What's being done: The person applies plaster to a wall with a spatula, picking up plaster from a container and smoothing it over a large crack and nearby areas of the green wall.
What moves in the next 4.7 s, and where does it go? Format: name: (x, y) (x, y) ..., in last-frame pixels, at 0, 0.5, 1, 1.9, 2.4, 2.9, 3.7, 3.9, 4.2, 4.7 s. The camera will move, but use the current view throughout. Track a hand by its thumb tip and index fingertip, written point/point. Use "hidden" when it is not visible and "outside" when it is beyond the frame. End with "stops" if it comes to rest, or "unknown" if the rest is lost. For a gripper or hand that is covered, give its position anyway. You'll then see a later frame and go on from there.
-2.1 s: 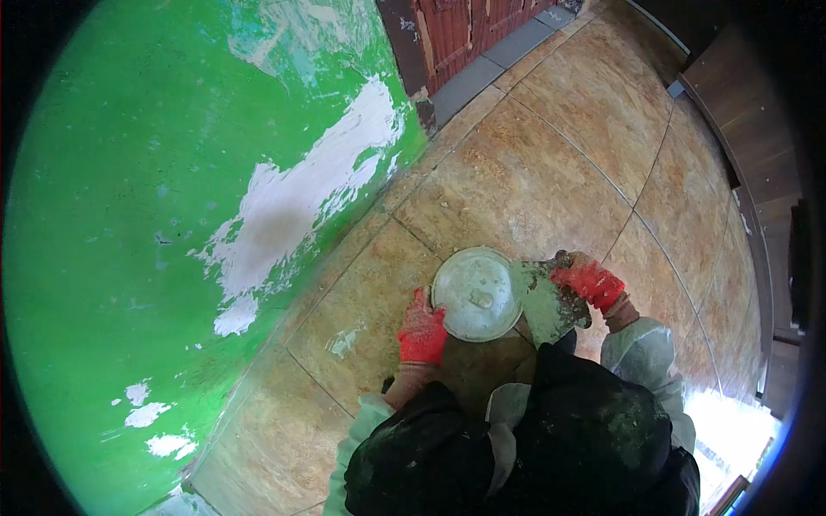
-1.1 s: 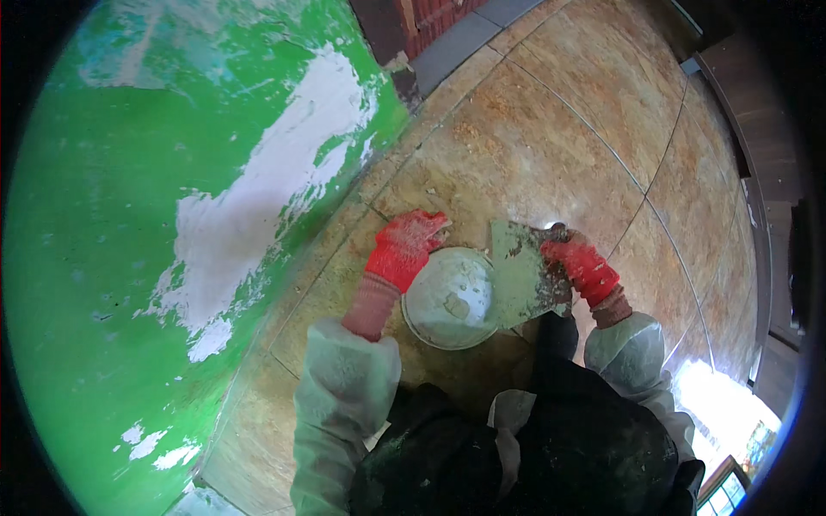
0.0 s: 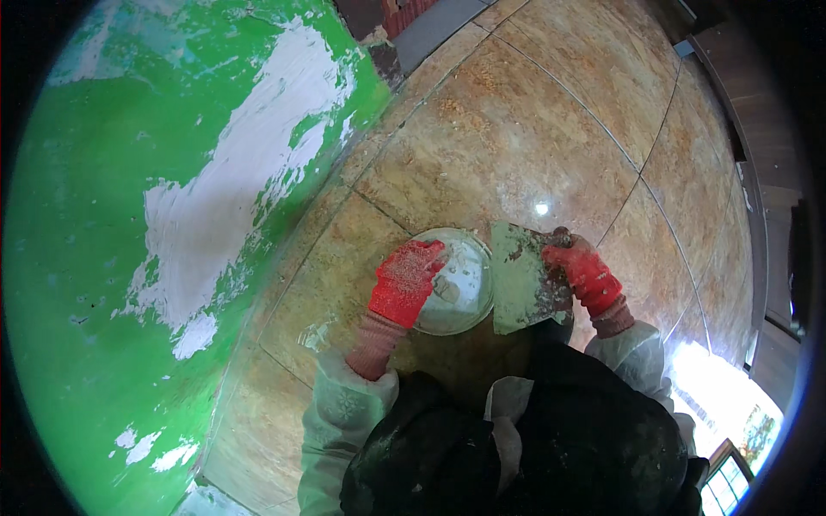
wide plaster-covered metal spatula: (527, 275) (529, 282) (502, 265) (492, 299) (489, 290) (495, 297) (507, 305) (519, 308) (503, 320) (491, 293)
left hand: (439, 267)/(440, 253) (439, 250)/(435, 237) (446, 240)/(445, 222) (435, 275)/(436, 254) (445, 267)/(442, 249) (436, 286)/(449, 265) (433, 299)/(429, 278) (442, 322)/(435, 302) (435, 318)/(429, 301) (427, 260)/(417, 237)
right hand: (545, 249)/(546, 252) (547, 248)/(544, 254) (518, 223)/(523, 241) (502, 277)/(495, 265) (497, 271)/(488, 257) (508, 271)/(497, 263) (524, 275)/(514, 265) (528, 283)/(526, 280) (522, 295)/(516, 291) (506, 272)/(504, 267)

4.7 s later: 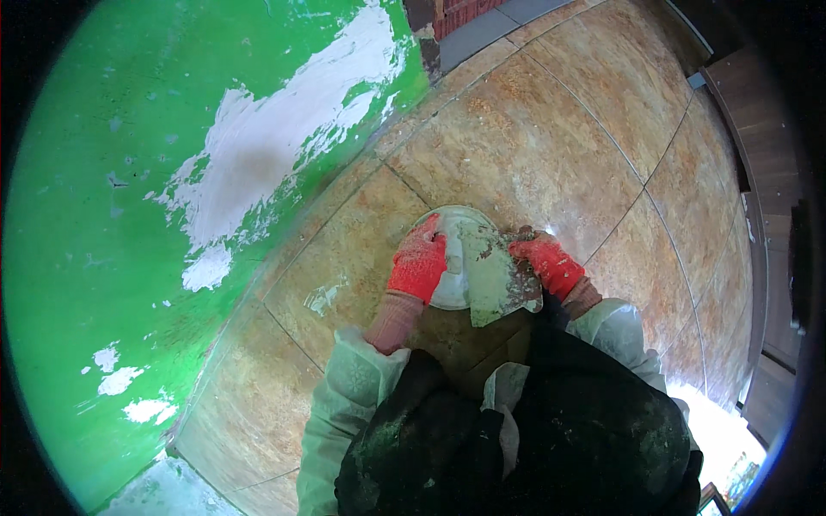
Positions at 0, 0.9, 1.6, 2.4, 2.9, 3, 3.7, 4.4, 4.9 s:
wide plaster-covered metal spatula: (498, 275) (491, 263) (487, 258) (465, 188) hidden hidden hidden hidden hidden
left hand: (442, 237)/(435, 216) (435, 231)/(429, 205) (448, 230)/(428, 200) (343, 121)/(302, 76) unknown
right hand: (514, 254)/(513, 253) (508, 238)/(507, 238) (504, 234)/(496, 227) (513, 157)/(508, 168) unknown

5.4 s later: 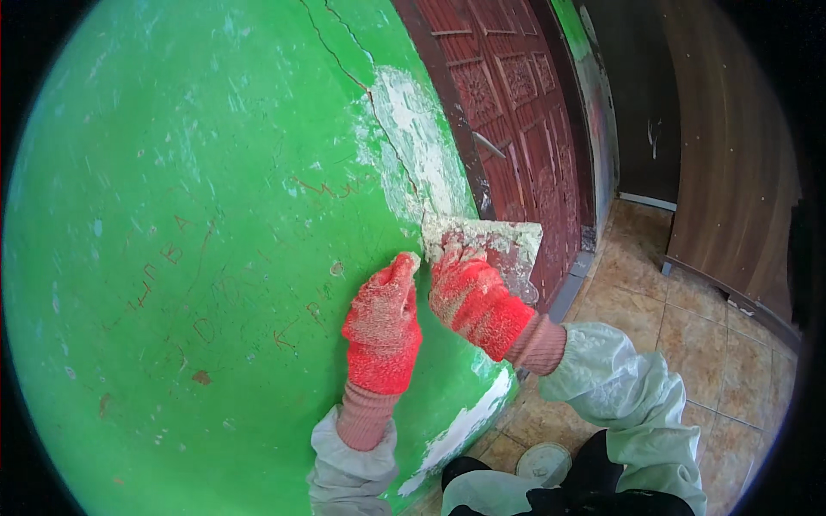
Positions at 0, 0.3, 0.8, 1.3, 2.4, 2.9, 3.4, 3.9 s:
wide plaster-covered metal spatula: (488, 245) (455, 235) (474, 249) (462, 250) (450, 255) (484, 241) (458, 223) (475, 223)
left hand: (409, 288)/(407, 262) (424, 288)/(413, 262) (425, 303)/(411, 273) (409, 321)/(397, 294) (398, 311)/(393, 287) stops
right hand: (457, 276)/(458, 250) (462, 278)/(463, 259) (447, 281)/(443, 249) (455, 281)/(440, 255) (464, 274)/(458, 256) (484, 231)/(483, 206) (419, 255)/(427, 226) (435, 249)/(437, 223)

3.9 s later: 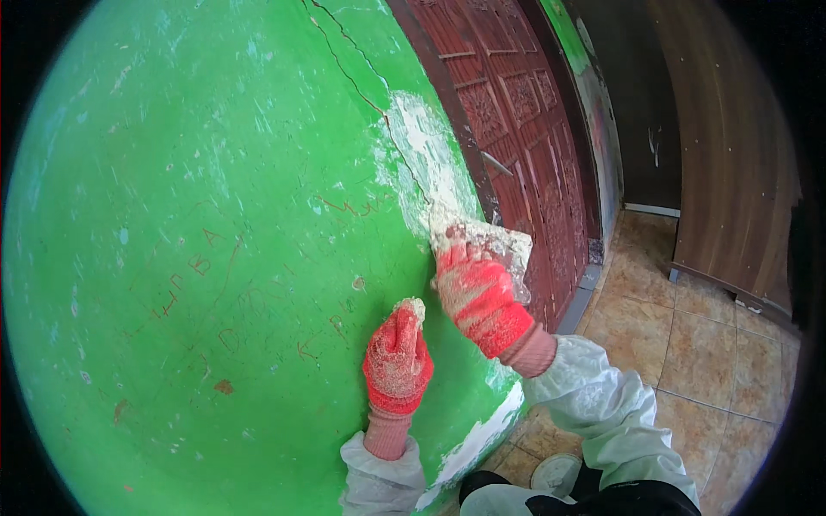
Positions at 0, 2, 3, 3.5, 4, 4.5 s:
wide plaster-covered metal spatula: (483, 240) (471, 226) (464, 268) (473, 272) (467, 258) (464, 269)
left hand: (414, 327)/(410, 306) (406, 329)/(402, 307) (420, 295)/(425, 267) (376, 326)/(389, 300) (355, 323)/(366, 296) (356, 324)/(364, 300)
right hand: (445, 266)/(447, 241) (441, 262)/(442, 238) (479, 233)/(481, 227) (491, 236)/(491, 234) (492, 233)/(491, 235) (490, 246)/(490, 245)

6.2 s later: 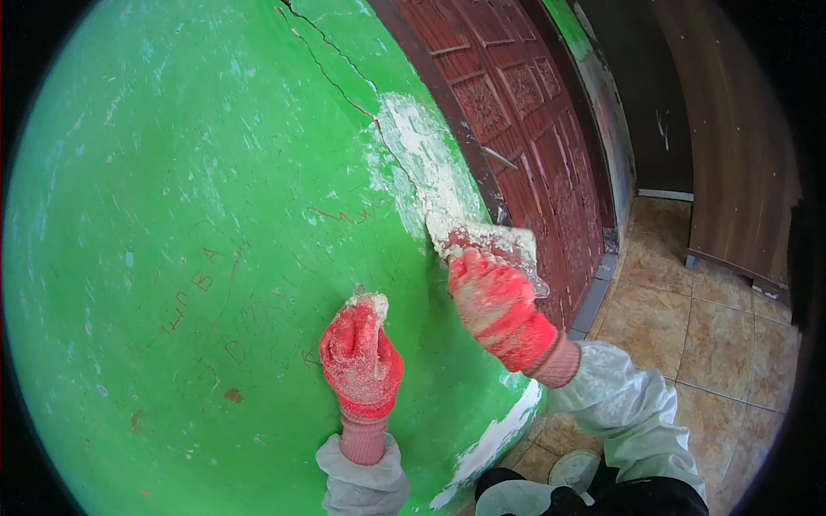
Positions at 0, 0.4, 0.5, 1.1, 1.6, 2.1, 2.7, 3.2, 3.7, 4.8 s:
wide plaster-covered metal spatula: (487, 244) (485, 235) (482, 235) (475, 243) (475, 218) (418, 213) (608, 435) (599, 480) (592, 481) (585, 473)
left hand: (367, 330)/(371, 305) (371, 328)/(374, 305) (365, 330)/(370, 305) (368, 330)/(376, 304) (375, 324)/(381, 299) (376, 334)/(378, 309) (511, 440)/(516, 429) (556, 478)/(552, 471) (555, 481)/(546, 469) (555, 476)/(547, 463)
right hand: (466, 266)/(474, 267) (458, 274)/(457, 248) (476, 268)/(469, 241) (492, 212)/(491, 204) (461, 246)/(455, 231) (461, 243)/(451, 225) (619, 406)/(622, 407) (601, 467)/(603, 465) (591, 467)/(596, 464) (583, 454)/(585, 447)

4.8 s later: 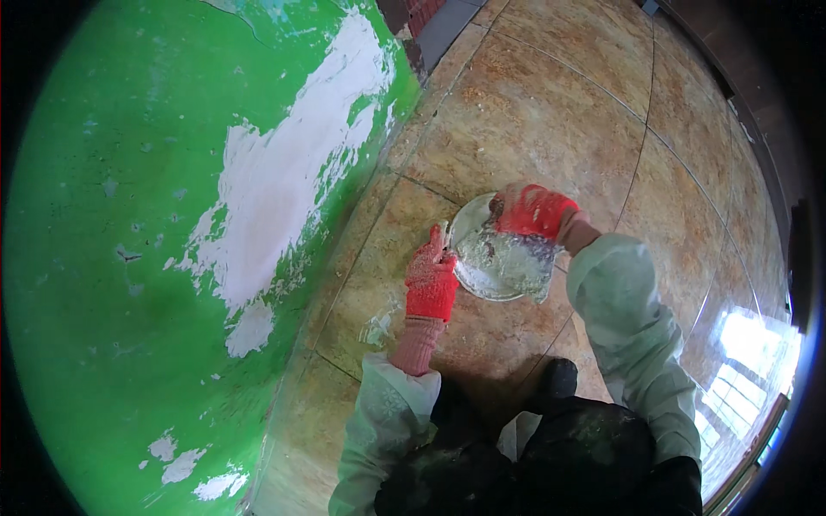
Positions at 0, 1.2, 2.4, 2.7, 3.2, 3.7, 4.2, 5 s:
wide plaster-covered metal spatula: (511, 258) (522, 277) (526, 249) (532, 242) (512, 248) (521, 236) (522, 238) (522, 273)
left hand: (454, 254)/(436, 227) (450, 253)/(430, 230) (452, 253)/(434, 230) (453, 254)/(436, 228) (453, 255)/(434, 229) (450, 253)/(434, 230) (451, 253)/(437, 228) (452, 266)/(450, 238)
right hand: (504, 219)/(504, 205) (523, 246)/(528, 238) (513, 225)/(523, 218) (526, 206)/(533, 203) (510, 210)/(514, 195) (515, 201)/(517, 190) (512, 207)/(513, 195) (513, 238)/(525, 230)

